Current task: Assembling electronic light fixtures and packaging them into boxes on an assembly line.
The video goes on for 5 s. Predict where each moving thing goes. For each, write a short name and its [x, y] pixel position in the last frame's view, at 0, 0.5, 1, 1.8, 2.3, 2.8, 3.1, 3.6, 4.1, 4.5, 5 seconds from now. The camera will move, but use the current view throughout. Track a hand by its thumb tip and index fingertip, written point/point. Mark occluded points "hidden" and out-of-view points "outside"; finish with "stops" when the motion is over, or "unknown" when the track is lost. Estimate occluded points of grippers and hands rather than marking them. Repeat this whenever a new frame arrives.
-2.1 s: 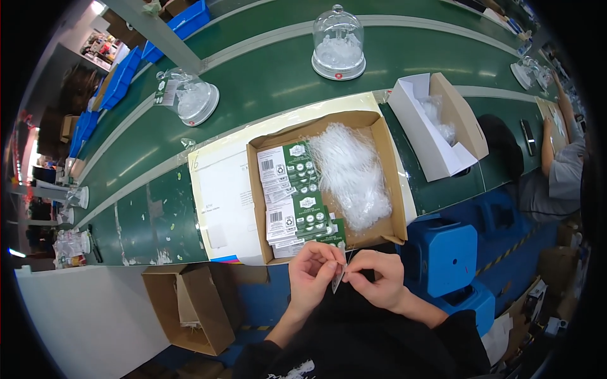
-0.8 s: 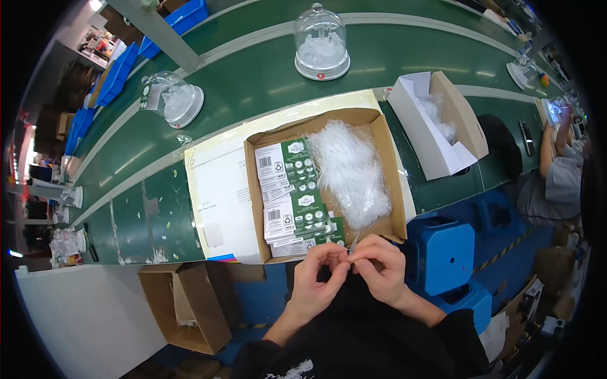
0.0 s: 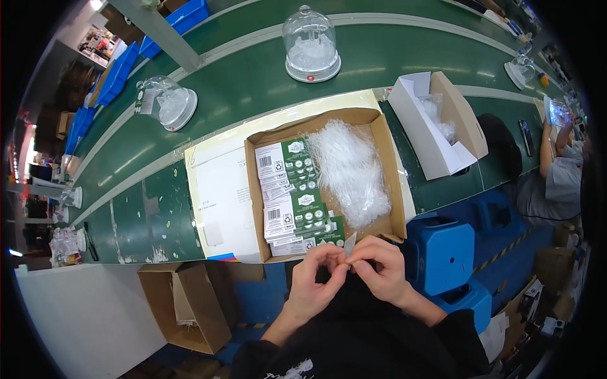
green and white folded hang tag: [350, 248] [348, 268] [348, 269] [342, 275] [341, 279] [315, 274] [290, 254] [193, 82] [202, 49] [205, 47] [194, 48]
left hand: [344, 265]/[336, 248] [346, 266]/[339, 247] [346, 266]/[339, 249] [344, 267]/[337, 252] [345, 270]/[340, 252] [347, 265]/[339, 236] [332, 240]/[327, 209] [252, 69]/[257, 61] [231, 34]/[230, 29] [240, 31]/[240, 28] [241, 39]/[236, 31]
right hand: [354, 262]/[350, 258] [355, 260]/[355, 256] [353, 263]/[352, 258] [351, 266]/[351, 261] [353, 266]/[352, 261] [361, 254]/[362, 251] [355, 220]/[352, 218] [291, 52]/[294, 54] [260, 23]/[261, 20] [255, 31]/[257, 27] [250, 33]/[252, 32]

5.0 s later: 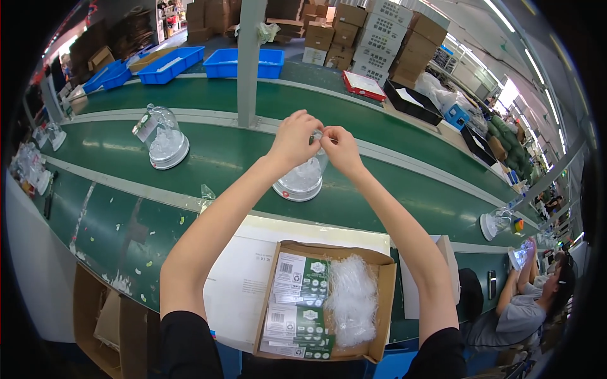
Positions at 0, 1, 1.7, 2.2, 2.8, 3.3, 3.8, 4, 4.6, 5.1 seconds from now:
green and white folded hang tag: [314, 140] hidden [351, 177] stops
green and white folded hang tag: [295, 322] [295, 322] [296, 324] [297, 320] [322, 350] [331, 367] [318, 358] [322, 363] [331, 370] [331, 366]
left hand: [318, 140]/[318, 130] [295, 151]/[294, 127] [298, 338]/[304, 330] [288, 332]/[297, 328] [313, 342]/[311, 337] [309, 355]/[325, 353] [310, 351]/[312, 344] [313, 357]/[315, 350] [323, 363]/[326, 355] [323, 359]/[324, 352]
right hand: [324, 138]/[325, 138] [330, 169]/[330, 165] [358, 331]/[356, 330] [349, 339]/[348, 337] [342, 357]/[340, 351] [345, 352]/[338, 350] [362, 327]/[363, 320] [369, 310]/[373, 303] [367, 310]/[368, 307] [378, 307]/[378, 307]

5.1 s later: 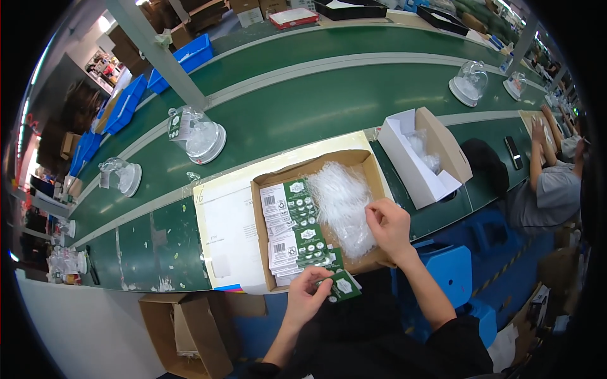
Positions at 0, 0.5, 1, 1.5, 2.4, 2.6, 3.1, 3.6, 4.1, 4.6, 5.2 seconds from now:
green and white folded hang tag: [341, 285] [332, 272] [345, 269] [346, 268] [347, 268] [347, 267] [345, 267] [337, 264] [349, 264] [363, 271] [363, 281]
thin clear plastic tag fastener: [368, 208] [381, 233] [357, 259] [358, 264] [357, 268] [358, 260] [356, 265] [345, 253] hidden hidden hidden
left hand: [331, 280]/[330, 272] [322, 273]/[321, 261] [337, 271]/[333, 261] [338, 272]/[333, 262] [340, 272]/[335, 262] [341, 272]/[336, 263] [340, 272]/[333, 263] [339, 270]/[334, 260] [352, 266]/[348, 253] [348, 261]/[356, 266] [353, 265]/[355, 275]
right hand: [371, 210]/[370, 210] [384, 226]/[380, 233] [360, 264]/[363, 259] [359, 269]/[365, 265] [358, 271]/[365, 267] [360, 265]/[367, 261] [357, 269]/[364, 265] [350, 261]/[354, 254] [363, 246]/[363, 244] [364, 256]/[364, 251] [363, 266]/[362, 260]

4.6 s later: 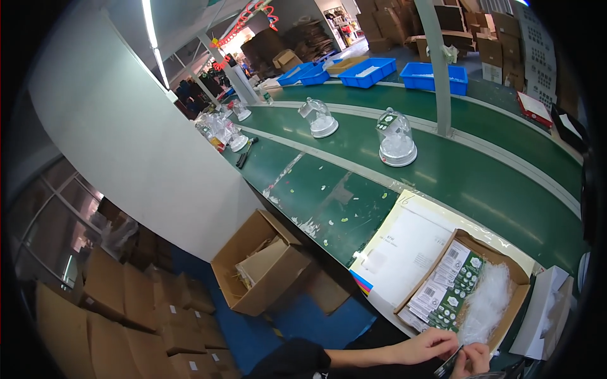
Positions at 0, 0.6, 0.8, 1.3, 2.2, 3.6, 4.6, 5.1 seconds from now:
green and white folded hang tag: [451, 359] [444, 365] [441, 367] [456, 340] [436, 318] hidden hidden hidden
left hand: [454, 343]/[451, 351] [455, 349]/[444, 356] [451, 353]/[440, 360] [444, 351]/[437, 355] [420, 320]/[423, 317] [412, 329]/[416, 327] [418, 300]/[417, 299] [421, 327]/[424, 328]
right hand: [461, 350]/[466, 346] [454, 356]/[459, 350] [451, 359]/[456, 353] [458, 368]/[464, 357] [436, 342]/[431, 337] [447, 351]/[447, 347] [433, 350]/[435, 339] [446, 331]/[451, 324]

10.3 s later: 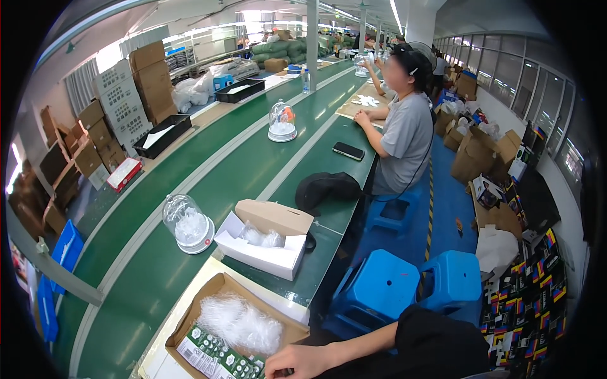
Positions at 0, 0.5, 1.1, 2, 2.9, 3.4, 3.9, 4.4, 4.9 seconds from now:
left hand: outside [273, 377]/[274, 378] [273, 375]/[276, 377] [274, 376]/[273, 377] [276, 377]/[272, 376] outside/[273, 378] outside/[269, 378] outside/[233, 376] outside/[258, 373]
right hand: outside [279, 378]/[281, 377] [278, 376]/[283, 374] [277, 376]/[282, 374] [280, 376]/[282, 374] outside/[282, 378] outside/[281, 378] outside/[272, 376] [270, 373]/[273, 369]

